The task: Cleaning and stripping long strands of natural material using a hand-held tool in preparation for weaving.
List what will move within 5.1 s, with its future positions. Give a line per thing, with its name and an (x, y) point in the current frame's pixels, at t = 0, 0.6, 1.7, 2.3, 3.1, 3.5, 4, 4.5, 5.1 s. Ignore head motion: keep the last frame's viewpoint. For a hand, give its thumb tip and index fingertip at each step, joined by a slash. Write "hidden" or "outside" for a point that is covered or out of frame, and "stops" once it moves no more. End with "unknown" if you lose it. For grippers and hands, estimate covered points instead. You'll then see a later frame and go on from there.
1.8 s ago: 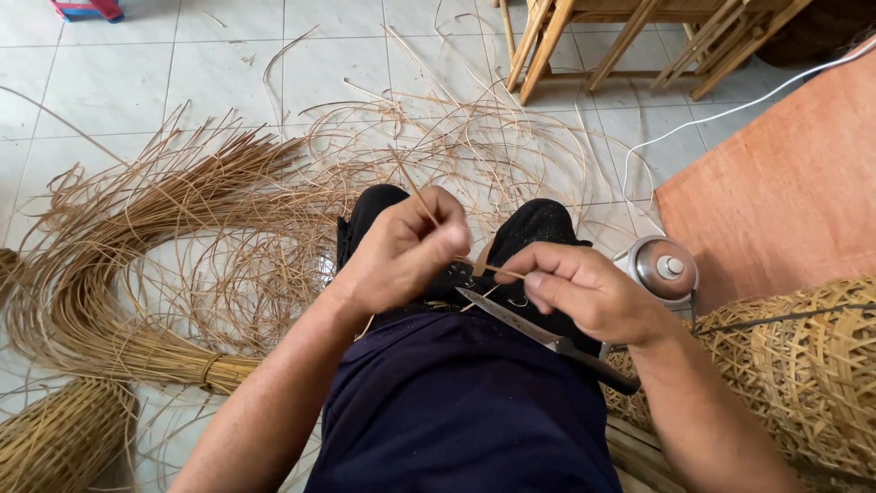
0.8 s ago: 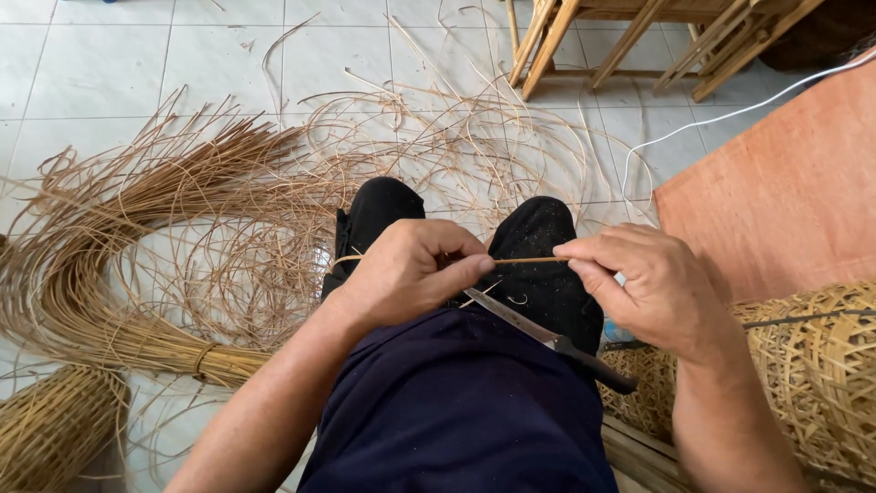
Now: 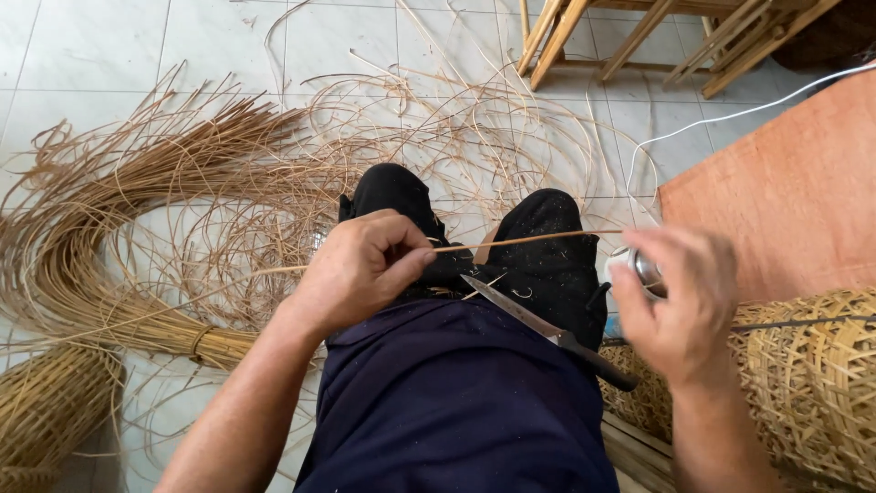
knife with a black handle: (550, 331) (556, 316) (568, 235) (567, 217) (581, 218) (545, 253) (522, 241) (520, 251) (523, 259)
long thin rattan strand: (458, 248) (492, 229) (551, 218) (556, 213) (506, 255) (511, 236) (524, 249) (515, 232) (525, 248)
left hand: (425, 259)/(421, 260) (465, 242)/(466, 242) (538, 226)/(531, 235) (544, 222)/(537, 231) (485, 265)/(481, 268) (495, 249)/(498, 244) (507, 261)/(507, 260) (502, 246)/(501, 247) (511, 260)/(510, 259)
right hand: (604, 262)/(614, 234) (578, 364)/(568, 331) (583, 263)/(585, 247) (580, 245)/(576, 234) (585, 243)/(585, 230) (564, 283)/(547, 263) (549, 285)/(526, 272) (547, 296)/(525, 280) (546, 299)/(525, 287)

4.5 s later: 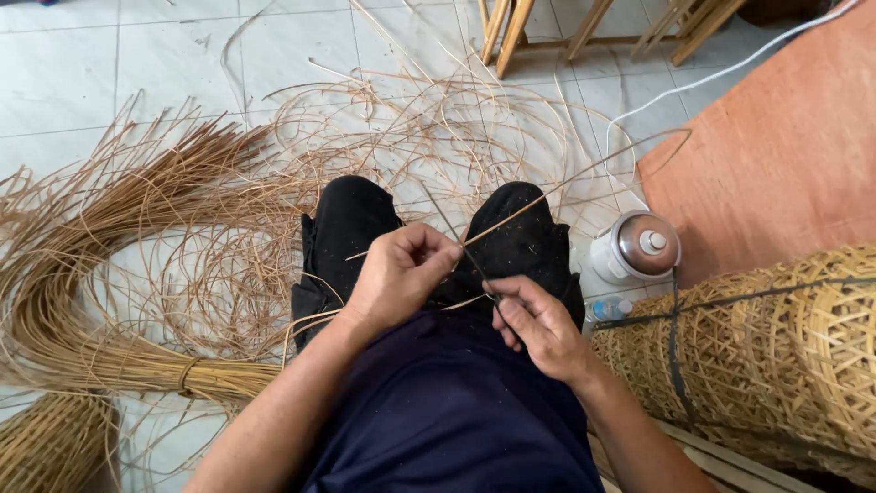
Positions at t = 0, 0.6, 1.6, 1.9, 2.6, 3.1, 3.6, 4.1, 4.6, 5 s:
knife with a black handle: (474, 263) (478, 270) (499, 351) stops
long thin rattan strand: (468, 242) (479, 259) (474, 286) (485, 282) (457, 283) (452, 290) (466, 311) (467, 310) (470, 313) (478, 315)
left hand: (456, 259)/(457, 259) (465, 273)/(465, 272) (445, 287)/(456, 272) (456, 282)/(464, 269) (450, 300)/(459, 273) (434, 285)/(455, 282) (458, 319)/(449, 315) (470, 324)/(470, 316) (478, 342)/(471, 328) (485, 345)/(475, 333)
right hand: (509, 303)/(488, 288) (509, 306)/(489, 295) (506, 293)/(498, 306) (514, 293)/(505, 305) (474, 290)/(466, 300) (469, 292)/(460, 303) (478, 306)/(479, 319) (464, 301)/(482, 297) (469, 321)/(493, 314) (484, 309)/(514, 331)

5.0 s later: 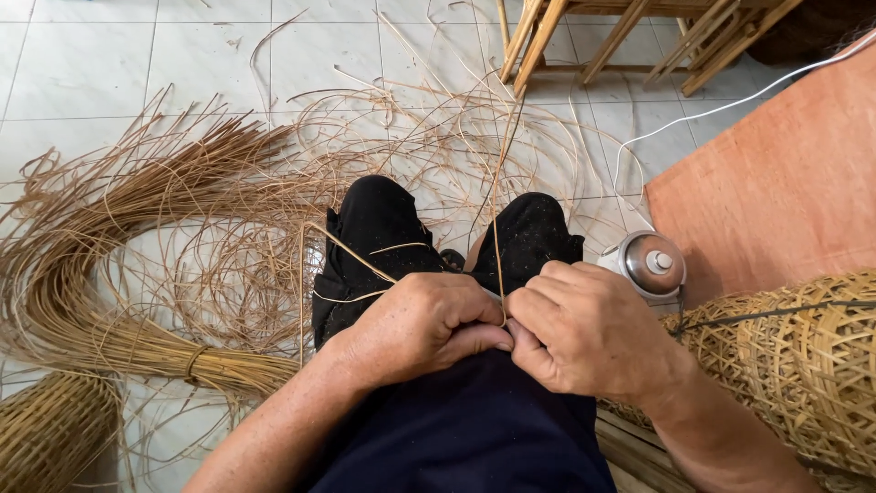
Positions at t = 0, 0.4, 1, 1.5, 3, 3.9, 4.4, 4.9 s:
long thin rattan strand: (504, 315) (504, 325) (522, 300) (524, 294) (513, 258) (598, 174) (723, 140) hidden
left hand: (510, 344)/(500, 332) (500, 350)/(489, 345) (520, 314)/(507, 299) (532, 321)/(512, 281) (367, 267)/(363, 265) (105, 169)/(117, 156) unknown
right hand: (511, 309)/(537, 332) (519, 315)/(543, 336) (541, 303)/(522, 314) (545, 298)/(524, 317) (692, 254)/(668, 261) (743, 213)/(720, 215) (781, 242)/(766, 237) (660, 276)/(638, 263)

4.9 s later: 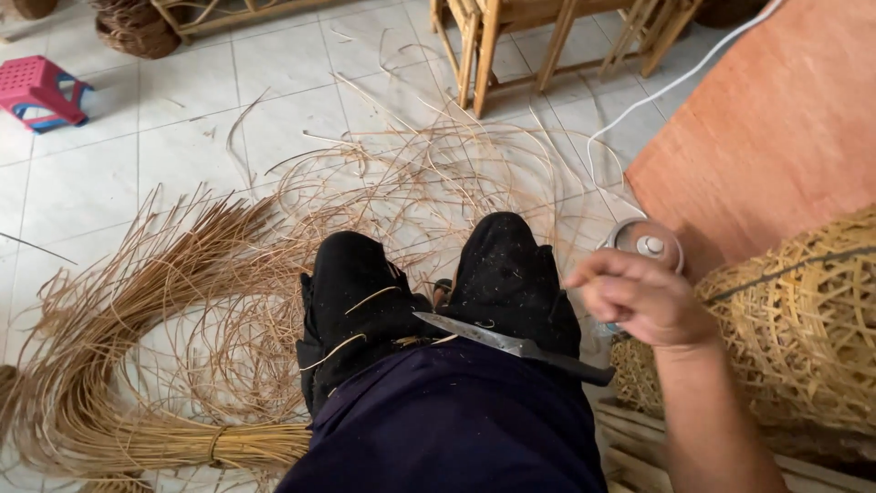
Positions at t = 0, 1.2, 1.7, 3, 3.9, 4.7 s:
long thin rattan strand: hidden (415, 325) (428, 330) (447, 312) (435, 295) (453, 330)
right hand: (605, 285)/(579, 277) (473, 333)/(446, 342) (455, 327)/(439, 344) (465, 314)/(466, 339) (441, 313)/(445, 354) (473, 333)/(500, 360)

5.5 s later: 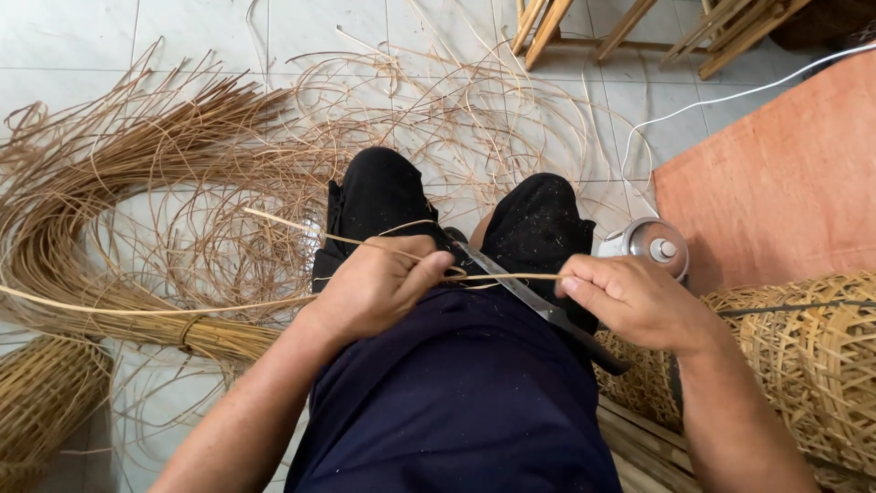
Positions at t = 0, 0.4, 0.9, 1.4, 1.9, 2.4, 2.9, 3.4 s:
long thin rattan strand: (500, 277) (491, 279) (472, 299) (457, 287) (452, 280) (473, 290) (493, 298) (495, 290)
left hand: (447, 258)/(427, 289) (493, 267)/(458, 287) (455, 292)/(422, 318) (395, 276)/(388, 306) (435, 261)/(414, 277) (465, 280)/(458, 267) (474, 306)/(468, 316) (478, 300)/(476, 304)
right hand: (567, 277)/(575, 299) (492, 286)/(487, 279) (488, 306)/(482, 311) (517, 300)/(504, 296) (478, 290)/(466, 255) (494, 274)/(485, 292) (513, 287)/(496, 299) (514, 288)/(497, 289)

